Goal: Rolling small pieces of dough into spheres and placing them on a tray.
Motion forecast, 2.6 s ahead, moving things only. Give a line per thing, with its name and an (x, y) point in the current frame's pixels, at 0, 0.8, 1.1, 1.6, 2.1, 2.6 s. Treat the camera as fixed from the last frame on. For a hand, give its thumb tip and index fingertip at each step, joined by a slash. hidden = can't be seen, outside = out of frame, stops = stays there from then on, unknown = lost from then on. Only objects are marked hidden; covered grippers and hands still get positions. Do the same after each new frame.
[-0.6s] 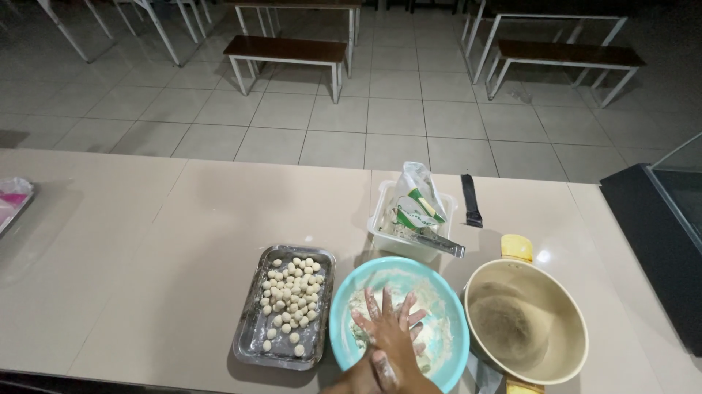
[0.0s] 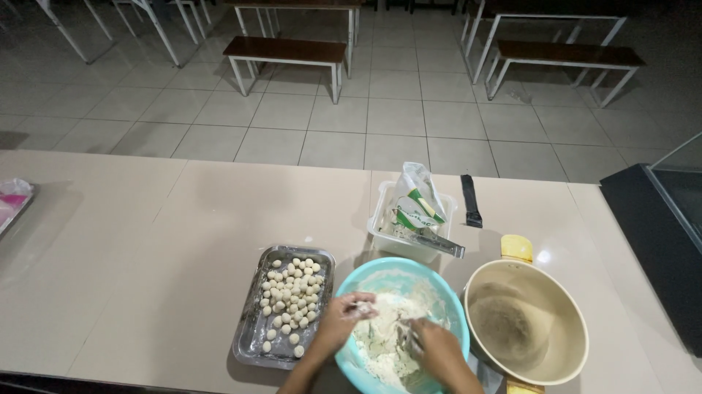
small dough ball: (363, 309) (301, 304) (280, 303) stops
small piece of dough: hidden hidden hidden (405, 326) (406, 337) (407, 341)
left hand: (368, 308)/(375, 299) (306, 302)/(303, 283) (388, 331)/(392, 312) (401, 353)/(412, 319) (407, 355)/(407, 338) (403, 348)/(403, 340)
right hand: (412, 345)/(409, 321) (422, 353)/(404, 336) (414, 353)/(407, 342) (408, 338)/(410, 324) (408, 354)/(407, 343) (407, 355)/(406, 343)

